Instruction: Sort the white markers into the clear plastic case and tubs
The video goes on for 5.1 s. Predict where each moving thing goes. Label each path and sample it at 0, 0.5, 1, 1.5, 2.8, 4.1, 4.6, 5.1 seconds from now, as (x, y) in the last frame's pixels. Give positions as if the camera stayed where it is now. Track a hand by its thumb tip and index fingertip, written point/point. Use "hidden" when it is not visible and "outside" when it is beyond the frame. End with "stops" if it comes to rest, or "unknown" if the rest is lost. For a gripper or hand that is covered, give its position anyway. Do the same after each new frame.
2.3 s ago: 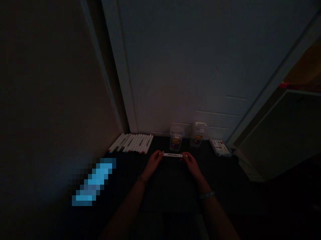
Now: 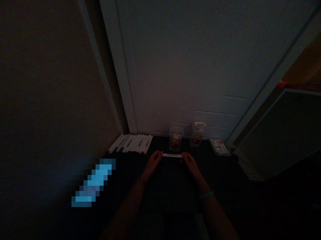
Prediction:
white marker with yellow ends: (173, 155) (172, 155) (173, 155) (173, 155) (173, 156) (178, 164) (179, 165) (177, 163)
left hand: (163, 153)/(163, 158) (163, 153)/(164, 155) (163, 154)/(164, 154) (163, 153)/(164, 155) (163, 154)/(165, 154) (176, 167)/(177, 162) (178, 168)/(181, 164) (178, 166)/(178, 163)
right hand: (184, 155)/(181, 156) (184, 155)/(180, 155) (184, 155)/(180, 155) (184, 155)/(181, 155) (184, 155)/(181, 154) (175, 167)/(173, 163) stops

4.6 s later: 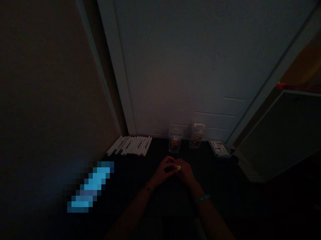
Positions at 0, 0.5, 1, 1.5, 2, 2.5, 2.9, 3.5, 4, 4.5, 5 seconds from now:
white marker with yellow ends: (178, 167) (176, 165) (173, 153) (178, 158) (175, 162) (176, 168) (173, 167) stops
left hand: (178, 170)/(180, 166) (177, 168)/(177, 165) (160, 154)/(159, 154) (172, 166)/(173, 158) (171, 165)/(173, 158) (170, 167)/(173, 162) stops
right hand: (174, 169)/(171, 165) (173, 169)/(172, 165) (181, 157)/(181, 156) (182, 159)/(181, 155) (175, 165)/(176, 161) (170, 169)/(169, 162) stops

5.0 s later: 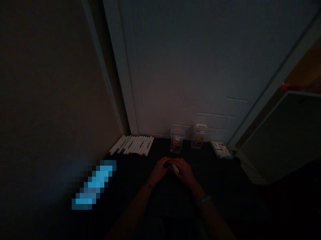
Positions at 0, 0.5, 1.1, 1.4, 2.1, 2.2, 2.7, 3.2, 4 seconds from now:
white marker with yellow ends: (175, 168) (175, 169) (175, 168) (174, 168) (175, 166) (175, 165) (177, 164) (178, 163) (180, 162)
right hand: (172, 169)/(169, 162) (172, 169)/(169, 162) (173, 169)/(170, 161) (173, 168)/(171, 160) (174, 168)/(173, 162) (174, 167)/(174, 162) (174, 165)/(174, 162) (175, 165)/(176, 162) (176, 164)/(176, 162)

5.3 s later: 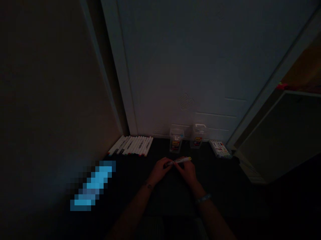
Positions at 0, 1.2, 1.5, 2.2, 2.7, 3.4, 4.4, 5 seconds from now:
white marker with yellow ends: (180, 161) (180, 159) (180, 159) (180, 159) (179, 159) (175, 156) stops
left hand: (173, 166)/(174, 163) (174, 165)/(174, 163) (174, 165)/(174, 163) (174, 166)/(175, 163) (173, 164)/(174, 160) (166, 156)/(167, 154) stops
right hand: (176, 164)/(176, 161) (177, 161)/(177, 161) (177, 161)/(177, 162) (177, 161)/(177, 162) (191, 154)/(187, 154) (187, 155)/(184, 155) stops

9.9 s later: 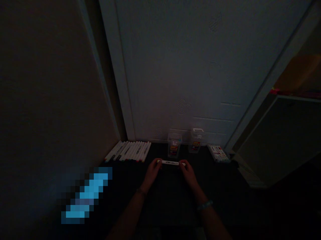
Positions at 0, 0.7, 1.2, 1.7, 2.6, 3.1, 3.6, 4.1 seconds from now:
white marker with yellow ends: (171, 163) (172, 163) (172, 162) (171, 166) (184, 157) (177, 163) (180, 163) (194, 133)
left hand: (162, 161)/(163, 161) (162, 161)/(164, 161) (162, 161)/(164, 161) (162, 161)/(163, 159) (174, 180)/(174, 166) (170, 168)/(171, 170) stops
right hand: (181, 163)/(179, 164) (181, 163)/(180, 163) (182, 162)/(180, 163) (175, 169)/(174, 166) (181, 164)/(178, 160) (186, 160)/(182, 159) (193, 159)/(190, 157) (209, 134)/(206, 131)

